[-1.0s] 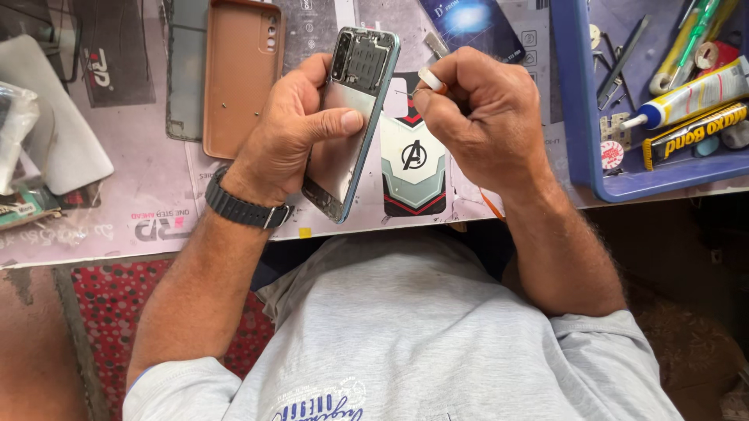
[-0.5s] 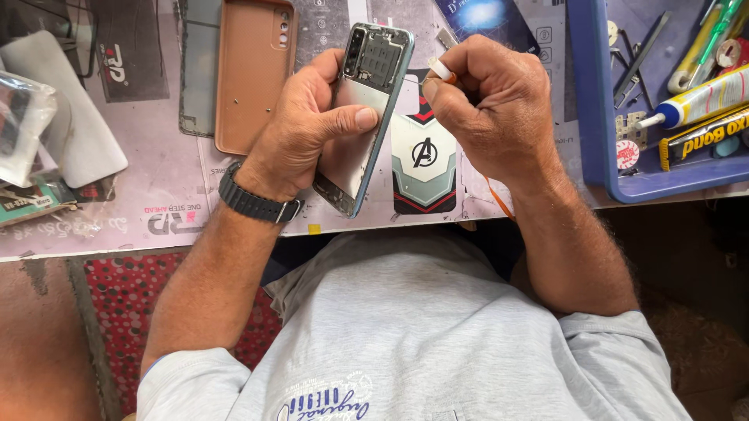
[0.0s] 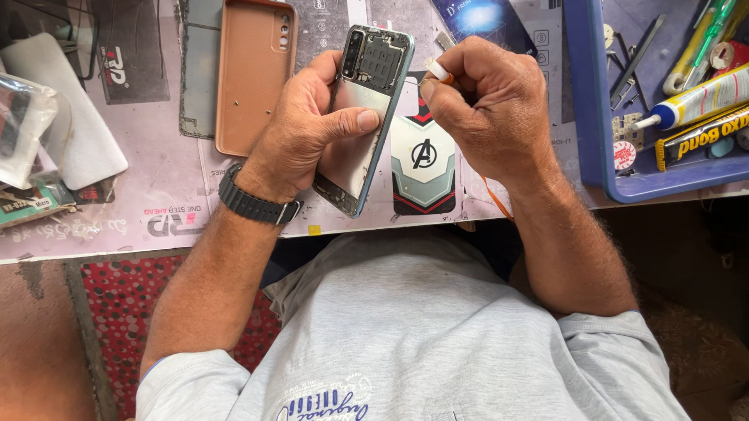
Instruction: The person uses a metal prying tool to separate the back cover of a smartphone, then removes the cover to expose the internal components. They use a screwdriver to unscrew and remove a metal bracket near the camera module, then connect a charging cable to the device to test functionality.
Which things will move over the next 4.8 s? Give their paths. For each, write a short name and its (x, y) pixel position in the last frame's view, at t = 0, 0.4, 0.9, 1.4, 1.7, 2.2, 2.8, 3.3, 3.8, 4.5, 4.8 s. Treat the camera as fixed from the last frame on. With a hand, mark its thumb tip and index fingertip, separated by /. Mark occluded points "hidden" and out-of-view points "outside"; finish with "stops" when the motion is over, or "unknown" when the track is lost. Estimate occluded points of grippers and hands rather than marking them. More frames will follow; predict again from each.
smartphone with cracked screen and exposed back: (365, 120) (365, 123) (360, 132) (358, 132) (352, 130) (366, 112) (382, 77) (410, 84) (410, 97) (398, 102) (395, 107)
white-tipped pin tool with orange cord: (440, 72) (434, 85) (429, 83) (426, 79) (451, 80) (492, 89) (540, 99) stops
left hand: (371, 119)/(374, 65) (387, 131)/(351, 18) (383, 137)/(352, 26) (382, 137)/(352, 30) (376, 125)/(343, 22) (370, 98)/(346, 9) (370, 75)/(363, 35) (409, 80)/outside (345, 53)/(373, 28) (344, 53)/(354, 31) (341, 60)/(347, 36)
right hand: (431, 81)/(438, 92) (426, 90)/(442, 99) (419, 92)/(432, 100) (414, 90)/(431, 101) (443, 87)/(455, 90) (529, 84)/(591, 15) (411, 130)/(395, 54) (457, 102)/(396, 58) (403, 124)/(445, 29) (384, 134)/(421, 42) (384, 136)/(420, 47)

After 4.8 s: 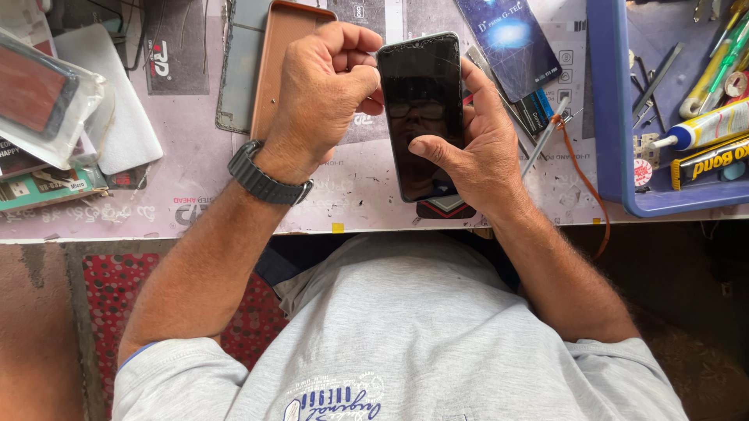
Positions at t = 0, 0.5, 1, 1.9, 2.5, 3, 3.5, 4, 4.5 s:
left hand: (375, 69)/(382, 46) (377, 68)/(372, 45) (381, 64)/(388, 73) (372, 69)/(377, 83) (341, 56)/(376, 78) (374, 71)/(377, 83) stops
right hand: (411, 145)/(450, 61) (412, 143)/(446, 63) (422, 137)/(450, 61) (418, 134)/(445, 65) (422, 133)/(448, 64) (420, 136)/(444, 68) (421, 137)/(443, 67) stops

